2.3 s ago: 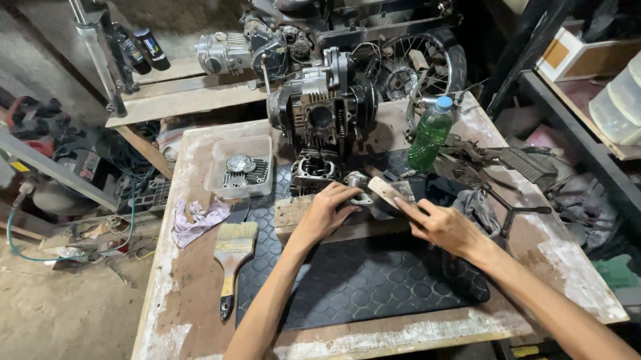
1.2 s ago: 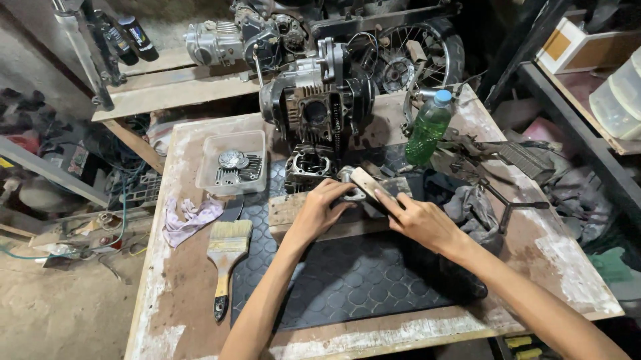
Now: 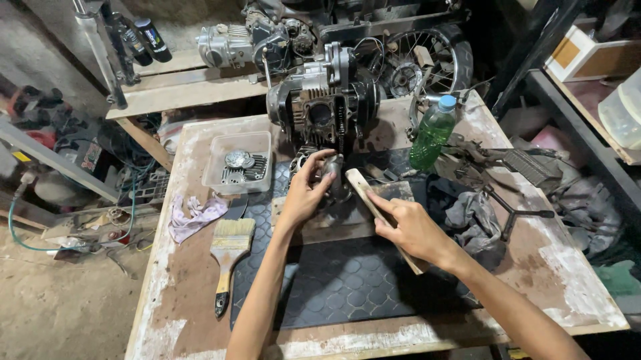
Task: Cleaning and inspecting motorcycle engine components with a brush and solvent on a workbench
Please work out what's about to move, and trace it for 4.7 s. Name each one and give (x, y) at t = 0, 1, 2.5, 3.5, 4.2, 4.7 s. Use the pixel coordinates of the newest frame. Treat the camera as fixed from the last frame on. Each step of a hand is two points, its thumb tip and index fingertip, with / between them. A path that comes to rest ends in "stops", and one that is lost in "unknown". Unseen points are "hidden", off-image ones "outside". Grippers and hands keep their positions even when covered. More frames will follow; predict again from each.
wooden-handled wire brush: (382, 217) (390, 222) (396, 228) (381, 223) (393, 233) (376, 219)
curved metal intake pipe: (334, 176) (350, 186) (355, 189) stops
left hand: (332, 173)/(333, 151) (356, 199)/(353, 169) (361, 202)/(362, 174) (350, 205)/(346, 187) stops
right hand: (376, 221)/(368, 194) (371, 221)/(364, 200) (384, 226)/(375, 206) (368, 221)/(366, 205) (383, 232)/(374, 211) (365, 221)/(366, 208)

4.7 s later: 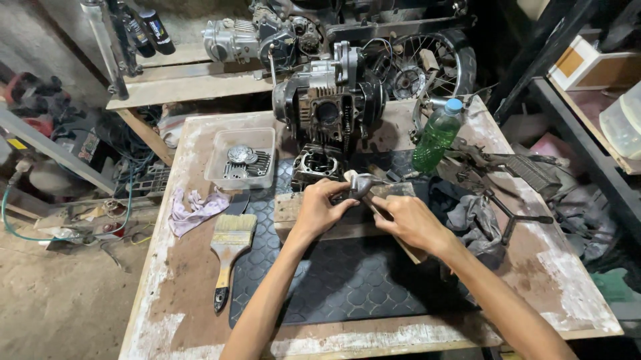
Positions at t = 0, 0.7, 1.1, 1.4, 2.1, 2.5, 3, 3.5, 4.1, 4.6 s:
wooden-handled wire brush: (383, 216) (373, 202) (397, 216) (394, 219) (368, 217) (371, 211) (385, 228) (371, 209) (373, 222) (371, 223)
curved metal intake pipe: (362, 185) (360, 184) (362, 194) (356, 195) (348, 191) (343, 192) (334, 184) (338, 188) (339, 190) (340, 194)
left hand: (354, 202)/(352, 185) (355, 200)/(351, 185) (346, 204)/(350, 186) (342, 205)/(346, 187) (338, 201)/(340, 185) (334, 200)/(339, 183) (338, 190)/(335, 173) (345, 195)/(341, 177) (345, 194)/(341, 180) (344, 193)/(340, 182)
right hand: (372, 218)/(372, 205) (360, 204)/(370, 199) (391, 219)/(382, 200) (387, 222)/(379, 196) (355, 218)/(359, 206) (361, 213)/(357, 191) (378, 229)/(374, 204) (360, 208)/(361, 183) (364, 222)/(363, 193) (357, 217)/(360, 194)

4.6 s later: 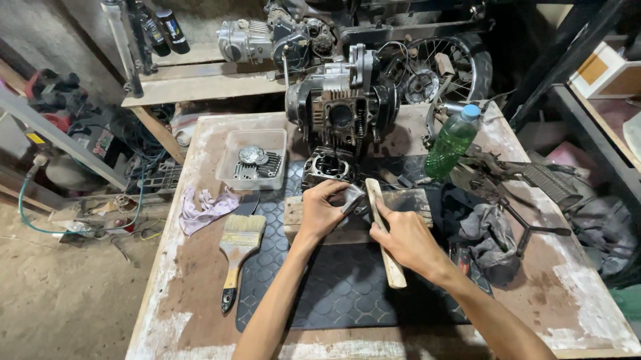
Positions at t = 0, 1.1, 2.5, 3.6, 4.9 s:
wooden-handled wire brush: (384, 230) (375, 205) (380, 221) (378, 212) (405, 216)
right hand: (370, 223)/(373, 200) (359, 195)/(365, 182) (365, 215)/(369, 196) (363, 202)/(370, 187) (395, 217)/(393, 190)

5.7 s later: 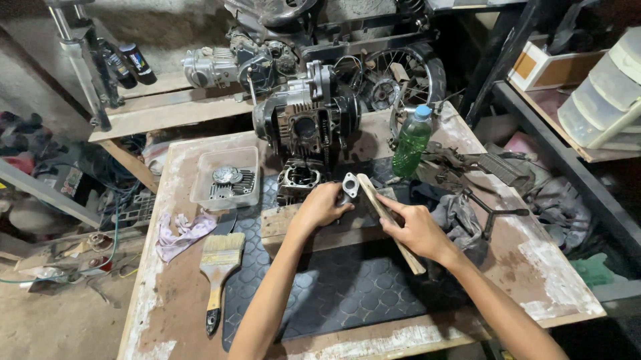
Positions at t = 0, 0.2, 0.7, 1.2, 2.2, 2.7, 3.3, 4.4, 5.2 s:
wooden-handled wire brush: (389, 221) (400, 220) (371, 216) (382, 232) (376, 218) (386, 210) (370, 197) (366, 221) (386, 237)
curved metal intake pipe: (349, 190) (351, 199) (346, 205) (348, 206) (348, 204) (353, 201) (352, 202) (332, 206) (334, 203)
left hand: (351, 207)/(345, 198) (348, 215)/(344, 204) (351, 214)/(348, 206) (349, 214)/(346, 205) (348, 214)/(342, 207) (348, 214)/(342, 207) (348, 215)/(343, 209) (339, 211)/(331, 189) (337, 210)/(328, 188)
right hand: (383, 224)/(377, 198) (390, 219)/(384, 193) (363, 219)/(358, 196) (376, 238)/(370, 215) (366, 220)/(365, 203) (381, 208)/(376, 187) (360, 196)/(357, 177) (361, 232)/(353, 207) (380, 245)/(371, 222)

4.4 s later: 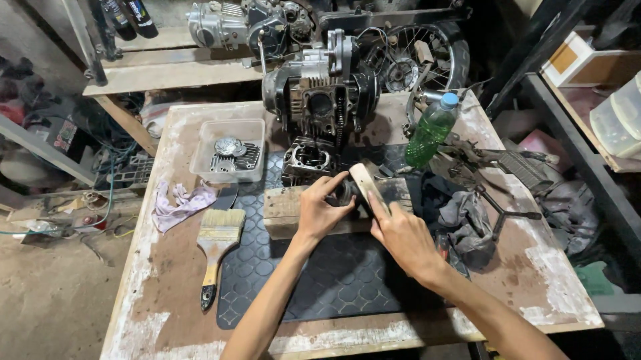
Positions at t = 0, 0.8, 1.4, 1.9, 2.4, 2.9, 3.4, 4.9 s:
wooden-handled wire brush: (381, 211) (402, 231) (356, 188) (401, 231) (366, 199) (359, 189) (399, 231) (382, 222)
right hand: (375, 222)/(368, 195) (394, 238)/(387, 213) (348, 193)/(345, 169) (396, 236)/(386, 212) (359, 207)/(352, 182) (358, 200)/(351, 176) (390, 240)/(385, 215) (375, 230)/(367, 205)

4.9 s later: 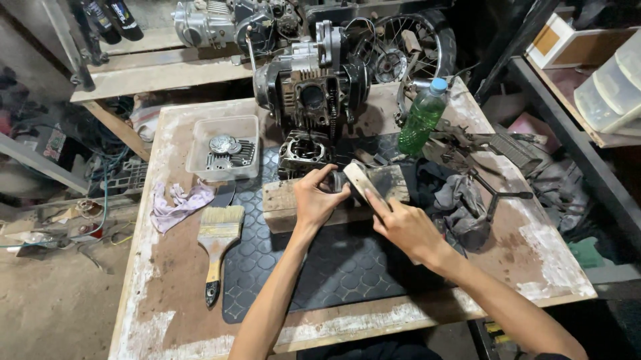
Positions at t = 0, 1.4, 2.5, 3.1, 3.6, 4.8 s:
wooden-handled wire brush: (381, 208) (437, 205) stops
curved metal intake pipe: (343, 181) (351, 175) (351, 174) (353, 176) stops
green plastic bottle with blue cap: (422, 118) (421, 121) (431, 136) (425, 144) (431, 145) (452, 140)
right hand: (374, 217)/(365, 193) (412, 130)/(436, 119) (436, 145)/(409, 132) (436, 151)/(409, 137) (436, 156)/(410, 140) (453, 149)/(432, 135)

